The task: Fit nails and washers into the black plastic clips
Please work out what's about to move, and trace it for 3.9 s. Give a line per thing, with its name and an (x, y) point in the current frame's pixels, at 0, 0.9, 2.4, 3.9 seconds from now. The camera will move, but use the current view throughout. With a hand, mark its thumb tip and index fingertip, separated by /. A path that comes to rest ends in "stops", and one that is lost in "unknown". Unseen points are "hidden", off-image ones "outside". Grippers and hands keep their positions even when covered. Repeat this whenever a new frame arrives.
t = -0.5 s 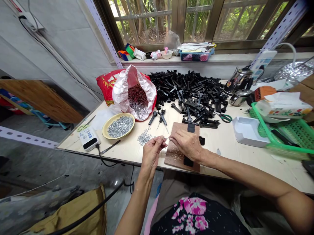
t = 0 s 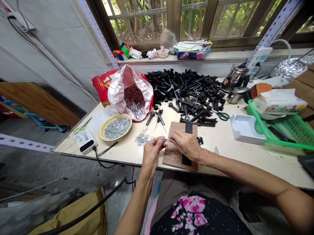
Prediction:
black plastic clip with nail: (199, 140) (217, 142) (268, 190) hidden
left hand: (165, 138)/(164, 138) (173, 134)/(174, 133) (173, 138)/(165, 131) (155, 143)/(157, 143)
right hand: (171, 140)/(172, 141) (191, 137)/(189, 138) (263, 184)/(267, 190) (159, 121)/(155, 122)

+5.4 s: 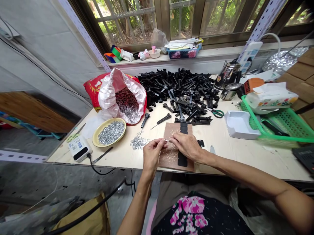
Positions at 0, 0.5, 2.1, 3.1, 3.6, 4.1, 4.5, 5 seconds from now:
black plastic clip with nail: (164, 119) (164, 119) (164, 119) (160, 126) (175, 134) (190, 133) (190, 135) (207, 138)
left hand: (165, 140)/(165, 139) (169, 140)/(170, 139) (170, 140)/(163, 134) (145, 136)/(147, 137) (151, 137)/(152, 137) (153, 138)/(154, 137) (156, 138)/(157, 138) (168, 138)/(165, 133)
right hand: (171, 140)/(174, 143) (177, 142)/(173, 142) unknown

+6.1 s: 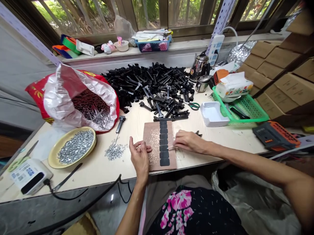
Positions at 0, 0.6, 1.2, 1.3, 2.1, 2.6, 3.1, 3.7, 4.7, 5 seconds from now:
black plastic clip with nail: (120, 125) (120, 125) (117, 132) (117, 131) (143, 137) (159, 131) (163, 132) (165, 132) (174, 139) (191, 129)
left hand: (144, 142)/(131, 136) (135, 147)/(133, 142) (119, 155)/(121, 152) (122, 151)/(125, 149) (117, 143)/(119, 143) (119, 144)/(119, 143) (124, 145)/(125, 144) (129, 145)/(130, 145) (141, 141)/(142, 141) (143, 138)/(144, 134)
right hand: (178, 146)/(179, 149) (162, 120)/(162, 123) (116, 135)/(117, 136) (117, 135)/(118, 135) (130, 142)/(125, 142) (132, 142)/(130, 143) (133, 142)/(138, 142) (138, 142)/(140, 144) (148, 143)/(147, 142) (167, 127)/(167, 128)

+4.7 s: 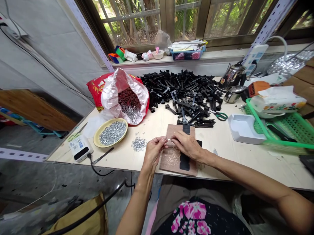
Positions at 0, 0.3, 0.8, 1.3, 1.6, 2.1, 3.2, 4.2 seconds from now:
black plastic clip with nail: (198, 143) (217, 137) (216, 137) (244, 152) hidden hidden hidden hidden
bunch of black plastic clips: hidden hidden hidden hidden hidden hidden (165, 121) (155, 117)
left hand: (168, 138)/(168, 138) (170, 135)/(169, 133) (169, 138)/(161, 131) (170, 138)/(161, 131) (170, 138)/(161, 131) (177, 130)/(175, 128) (169, 112)/(172, 115) (160, 113)/(158, 113)
right hand: (173, 141)/(172, 141) (192, 130)/(191, 131) (191, 140)/(192, 143) (210, 155)/(209, 157) (264, 165)/(257, 163) (181, 118)/(180, 116) (178, 102)/(177, 98) (167, 108)/(167, 105)

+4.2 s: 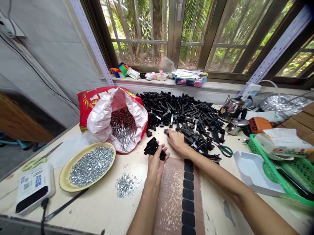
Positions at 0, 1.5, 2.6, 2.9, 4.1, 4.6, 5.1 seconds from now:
bunch of black plastic clips: (155, 149) (120, 183) (116, 178) hidden (128, 173) (122, 177) (122, 170)
left hand: (162, 144)/(158, 143) (133, 175)/(132, 171) (131, 175)/(127, 172) unknown
right hand: (169, 136)/(169, 132) (123, 144)/(124, 147) (129, 142)/(131, 144) (130, 139)/(130, 141) (126, 144)/(119, 134) (128, 141)/(127, 141) (130, 143)/(132, 142)

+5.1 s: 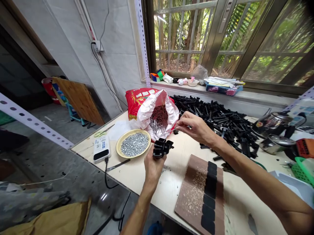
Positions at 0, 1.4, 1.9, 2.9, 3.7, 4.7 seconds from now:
bunch of black plastic clips: (162, 148) (164, 153) (158, 148) (149, 147) (168, 145) (176, 139)
left hand: (166, 152)/(163, 146) (173, 158)/(169, 155) (169, 152)/(165, 147) (160, 149)/(153, 146) (169, 152)/(166, 144) (176, 146)/(175, 141)
right hand: (177, 127)/(176, 128) (157, 134)/(156, 135) (173, 117)/(173, 110) (157, 131)/(157, 134) (173, 138)/(169, 141) (200, 132)/(196, 131)

